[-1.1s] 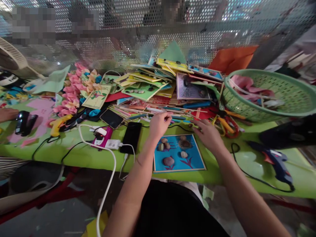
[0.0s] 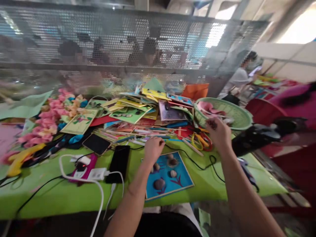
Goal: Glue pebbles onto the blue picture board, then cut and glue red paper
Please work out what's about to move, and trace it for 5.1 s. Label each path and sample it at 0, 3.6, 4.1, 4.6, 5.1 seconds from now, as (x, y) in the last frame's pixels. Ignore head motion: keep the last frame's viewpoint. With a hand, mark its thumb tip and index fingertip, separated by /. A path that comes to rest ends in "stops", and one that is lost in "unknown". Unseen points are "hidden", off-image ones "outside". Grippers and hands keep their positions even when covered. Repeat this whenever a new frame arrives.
small dark gray pebble: hidden hidden hidden (172, 131) (169, 140)
left hand: (163, 143)/(164, 144) (160, 139)/(159, 141) (162, 137)/(162, 137) (168, 136)/(169, 135) (170, 138)/(168, 139)
right hand: (205, 124)/(205, 122) (201, 115)/(202, 113) (208, 103)/(206, 105) (176, 133)/(176, 130) (172, 140)/(172, 138)

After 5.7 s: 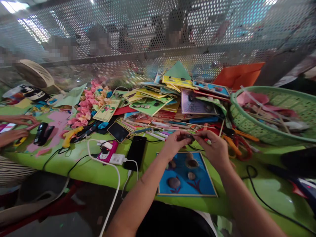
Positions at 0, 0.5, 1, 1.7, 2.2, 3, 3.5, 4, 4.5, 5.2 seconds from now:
right hand: (195, 136)/(195, 137) (194, 136)/(194, 131) (192, 137)/(194, 146) (192, 138)/(194, 146) (192, 137)/(194, 144) (191, 137)/(193, 145) (191, 137)/(194, 146) (191, 138)/(194, 146) (191, 138)/(191, 145) (191, 138)/(191, 145)

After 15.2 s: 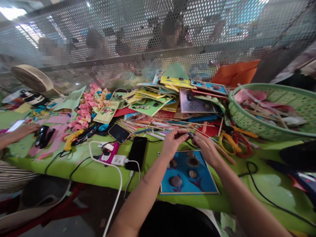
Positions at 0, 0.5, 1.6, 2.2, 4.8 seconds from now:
small dark gray pebble: (191, 135) (191, 135) (189, 134) (189, 136) (193, 141)
left hand: (190, 135)/(188, 132) (190, 135)/(188, 132) (188, 133)/(186, 131) (188, 135)/(187, 133) (195, 146)/(196, 135)

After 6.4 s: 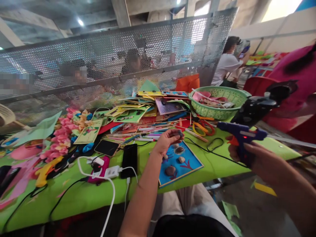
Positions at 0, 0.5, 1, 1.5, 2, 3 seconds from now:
blue hot glue gun: (242, 134) (217, 138) (213, 138) stops
right hand: (244, 143)/(233, 144) (216, 144)/(221, 158) (212, 144)/(212, 152) (210, 144)/(217, 155) (211, 145)/(218, 155) (209, 146)/(220, 159)

